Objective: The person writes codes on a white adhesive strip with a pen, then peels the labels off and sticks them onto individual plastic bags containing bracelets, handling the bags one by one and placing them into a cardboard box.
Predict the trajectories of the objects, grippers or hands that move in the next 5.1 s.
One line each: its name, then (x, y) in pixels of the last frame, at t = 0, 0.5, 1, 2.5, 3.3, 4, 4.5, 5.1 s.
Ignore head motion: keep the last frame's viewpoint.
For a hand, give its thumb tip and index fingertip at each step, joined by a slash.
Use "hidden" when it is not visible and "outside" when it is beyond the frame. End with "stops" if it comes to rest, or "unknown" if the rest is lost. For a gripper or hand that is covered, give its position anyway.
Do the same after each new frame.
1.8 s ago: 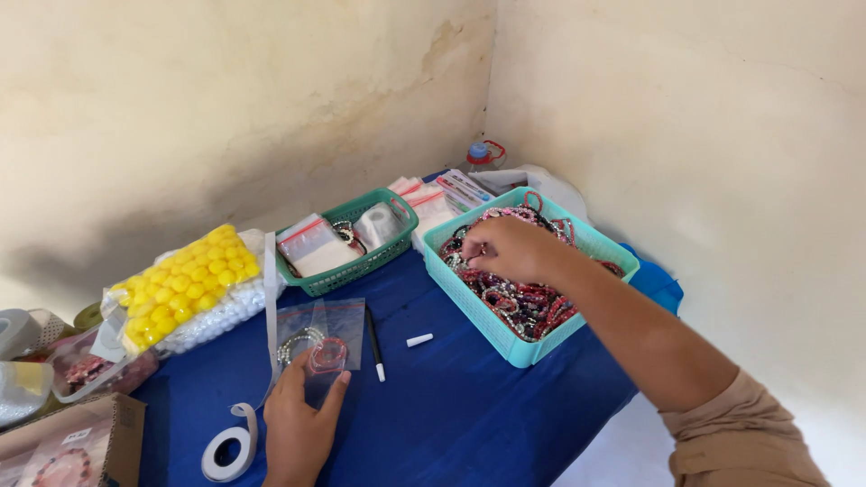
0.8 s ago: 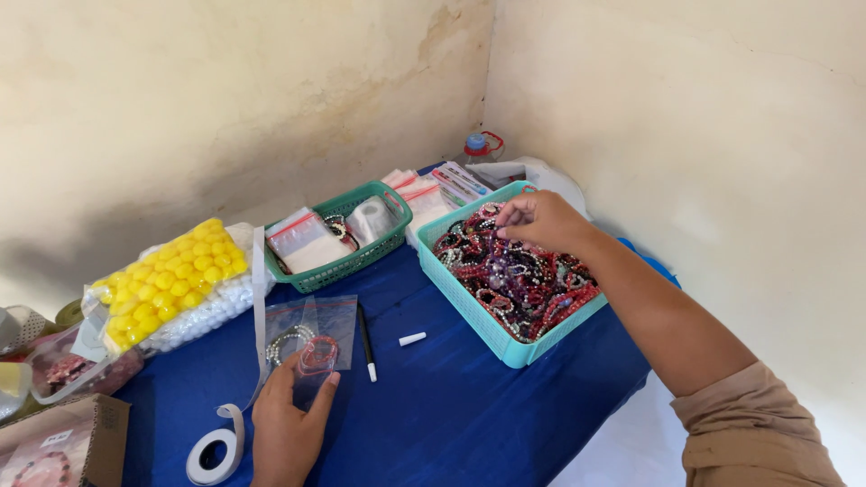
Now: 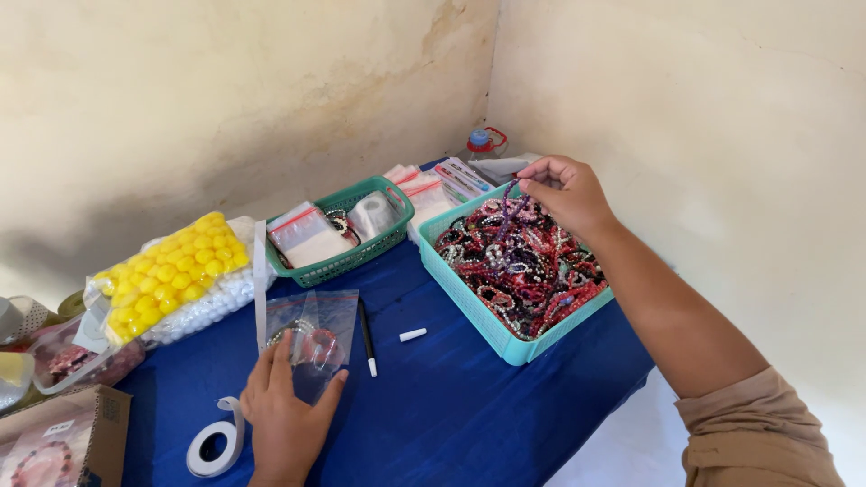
purple bead bracelet: (507, 210) (428, 265) (310, 337) (302, 352) (293, 366) (327, 319) (332, 320) (322, 341)
clear zip bag: (315, 363) (310, 378) (288, 401) (275, 414) (275, 414) (298, 387) (294, 384) (271, 376)
left hand: (340, 374)/(291, 338) (340, 382)/(282, 333) (325, 385)/(290, 350) (305, 378)/(294, 373) (293, 373)/(285, 372) (347, 407)/(299, 340) (349, 400)/(302, 343) (318, 391)/(264, 332)
right hand: (523, 184)/(523, 178) (453, 235)/(447, 230) (324, 310)/(320, 302) (323, 329)/(317, 321) (296, 384)/(281, 355) (334, 309)/(335, 304) (337, 307)/(338, 306) (326, 320)/(330, 321)

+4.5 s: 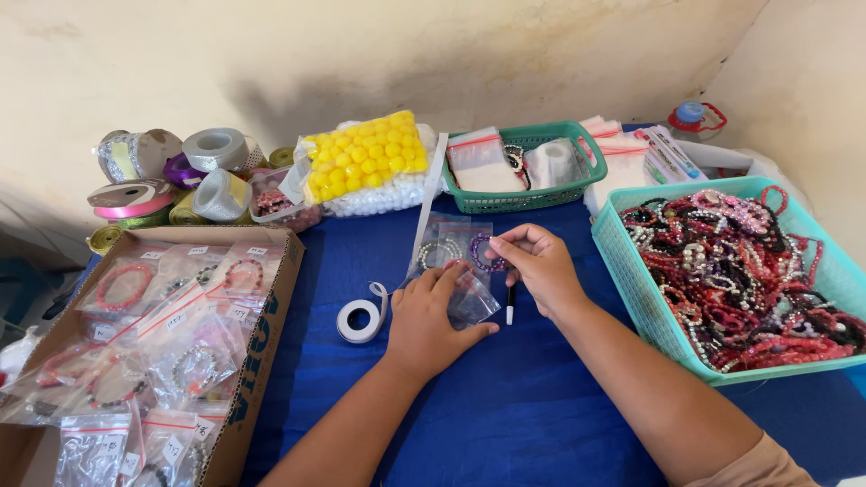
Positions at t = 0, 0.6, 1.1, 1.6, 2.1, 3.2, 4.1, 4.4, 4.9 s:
purple bead bracelet: (489, 253) (477, 269) (460, 288) (447, 282) (465, 301) (471, 330) (461, 327) (459, 323) (479, 276)
clear zip bag: (470, 299) (456, 284) (457, 290) (445, 276) (469, 288) (470, 317) (460, 314) (458, 309) (473, 261)
left hand: (492, 332)/(463, 264) (467, 313)/(438, 243) (470, 313)/(445, 245) (464, 299)/(429, 240) (481, 321)/(451, 250) (441, 279)/(447, 283) (434, 276)/(438, 279) (427, 272)/(433, 275) (397, 259)/(399, 240)
right hand: (498, 242)/(498, 241) (487, 251)/(489, 253) (470, 274)/(481, 271) (461, 292)/(457, 284) (492, 245)/(488, 240) (472, 273)/(476, 239) (477, 269)/(495, 223) (486, 259)/(503, 220) (511, 242)/(511, 226)

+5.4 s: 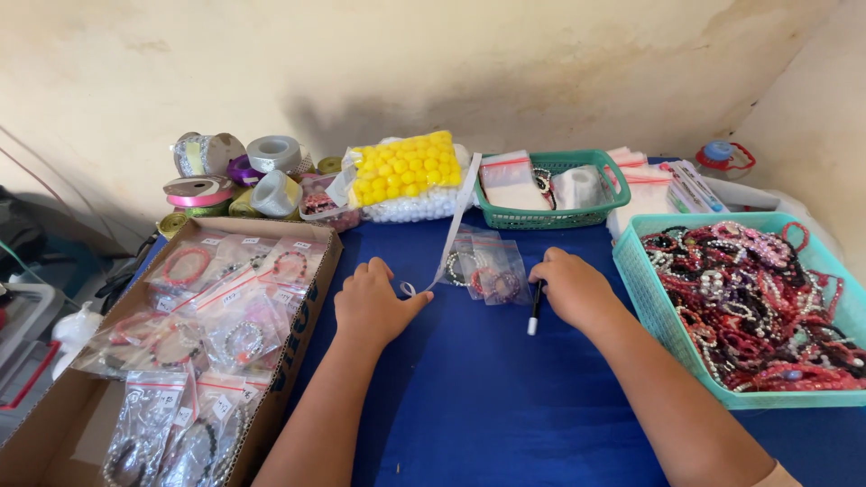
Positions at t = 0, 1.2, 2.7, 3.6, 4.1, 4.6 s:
black pen with white end: (536, 300) (535, 252) (506, 278) (508, 278) (508, 279) (531, 275)
left hand: (427, 297)/(387, 276) (481, 322)/(484, 310) (465, 313)/(463, 313) (466, 314)/(464, 314) (465, 313)/(463, 314) (468, 307)/(462, 314)
right hand: (552, 288)/(534, 281) (511, 279)/(506, 268) (485, 309)/(484, 304) (487, 307)/(486, 304) (484, 306)/(483, 302) (534, 267)/(528, 261)

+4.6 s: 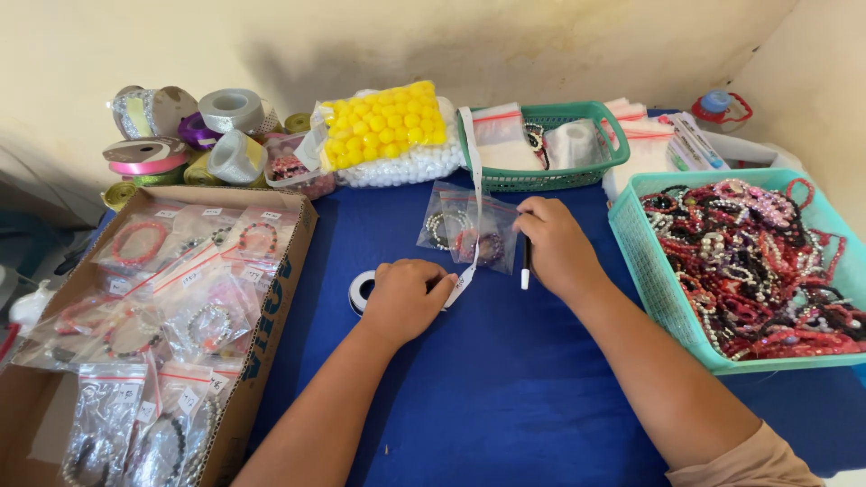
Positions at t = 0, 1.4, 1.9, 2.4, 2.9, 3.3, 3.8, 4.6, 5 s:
purple bead bracelet: (487, 248) (487, 248) (487, 248) (487, 248) (487, 248) (489, 254) (492, 259) (477, 281) (476, 280)
clear zip bag: (491, 237) (491, 237) (491, 237) (491, 237) (491, 237) (509, 245) (499, 245) (475, 271) (472, 265)
black pen with white end: (526, 254) (552, 255) stops
small white label: (463, 283) (460, 269) (461, 269) (453, 272) (520, 208) (526, 210) (524, 208) (477, 245) (478, 248)
left hand: (454, 283)/(447, 290) (456, 276)/(457, 270) (440, 260)/(438, 267) (451, 269)/(441, 271) (475, 256)/(476, 239) (507, 233)/(474, 204) (503, 221)/(490, 208) (476, 247)/(481, 237) (475, 253)/(471, 238)
right hand: (525, 236)/(519, 230) (467, 276)/(469, 266) (472, 279)/(475, 272) (463, 286)/(465, 279) (527, 213)/(529, 213) (535, 216)/(536, 215) (537, 215)/(535, 211) (488, 247)/(488, 243) (488, 246)/(499, 221)

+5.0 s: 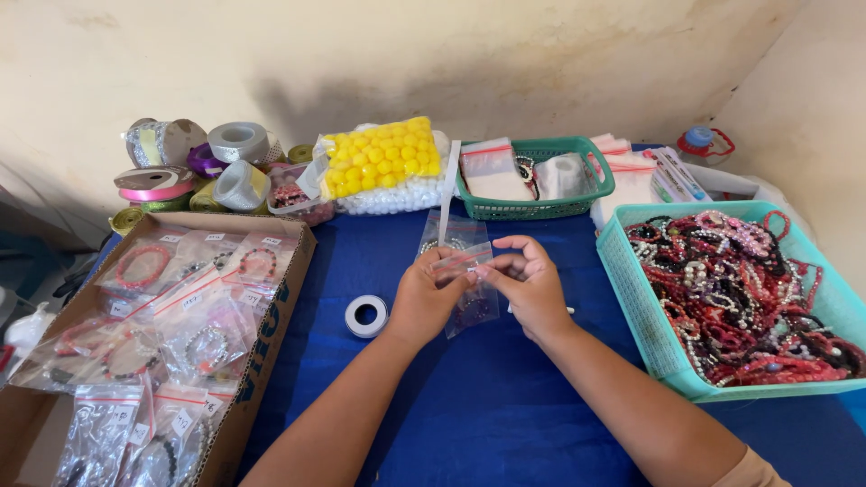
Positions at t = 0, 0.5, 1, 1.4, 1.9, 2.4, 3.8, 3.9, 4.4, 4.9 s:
purple bead bracelet: (472, 303) (477, 299) (475, 307) (451, 286) (223, 334) (209, 345) stops
clear zip bag: (468, 288) (475, 281) (471, 285) (446, 262) (212, 313) (205, 321) stops
zip bag with red bracelet: (471, 256) (471, 256) (471, 256) (471, 256) (471, 256) (471, 256) (471, 256) (471, 256) (474, 256) (502, 313)
black pen with white end: (540, 278) (540, 278) (540, 278) (540, 278) (540, 278) (540, 278) (533, 289) (529, 294) (540, 280) (541, 282)
small white label: (475, 272) (484, 262) (486, 263) (463, 239) (339, 265) (210, 293) stops
small white label: hidden hidden hidden hidden (429, 298) hidden (484, 297) (484, 295) (501, 268) (506, 269)
left hand: (471, 277)/(468, 263) (473, 283)/(475, 275) (470, 292)/(473, 280) (404, 248)/(415, 249) (421, 262)/(416, 259) (426, 276)/(421, 264) (478, 297)/(471, 296) (478, 295)/(471, 292) (461, 287)/(471, 267) (503, 318)/(498, 304)
right hand: (484, 271)/(495, 246) (494, 260)/(503, 243) (492, 264)/(497, 246) (466, 273)/(467, 259) (256, 315)/(254, 289) (393, 284)/(389, 274) (502, 285)/(506, 270) (490, 300)/(496, 288) (509, 270)/(515, 265) (512, 272)/(520, 267)

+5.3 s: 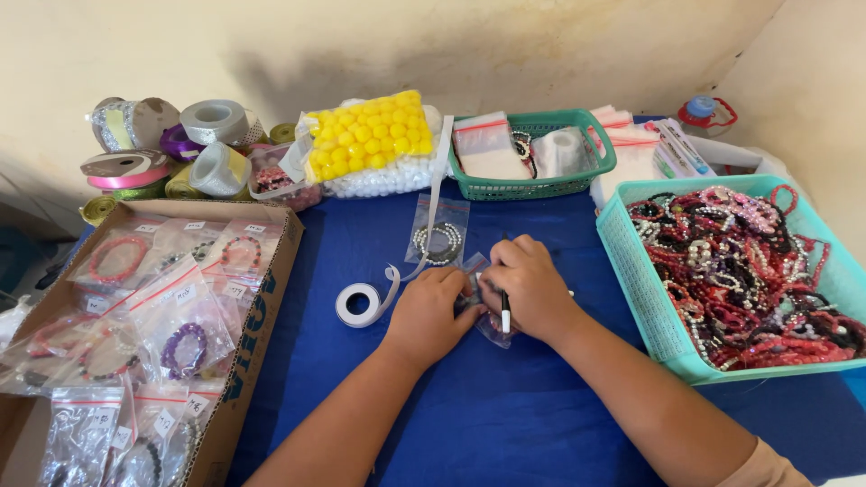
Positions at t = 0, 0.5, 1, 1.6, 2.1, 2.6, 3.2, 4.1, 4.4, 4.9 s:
zip bag with red bracelet: (492, 311) (501, 309) (501, 308) (500, 309) (498, 309) (499, 309) (492, 307) (472, 302) stops
black pen with white end: (505, 300) (536, 250) (541, 244) (522, 254) (523, 253) (529, 250) (521, 277) hidden hidden (517, 244)
left hand: (479, 312)/(467, 296) (479, 311)/(472, 290) (479, 308)/(475, 290) (477, 308)/(474, 289) (476, 308)/(474, 290) (477, 309)/(474, 290) (469, 301)/(452, 279) (459, 284)/(427, 233) (471, 289)/(454, 252) (471, 280)/(472, 284)
right hand: (483, 288)/(488, 282) (506, 250)/(499, 240) (508, 256)/(512, 251) (496, 274)/(500, 268) (496, 271)/(502, 267) (496, 266)/(504, 263) (527, 258)/(513, 251) (480, 280)/(487, 238) (486, 268)/(499, 234) (482, 270)/(495, 234)

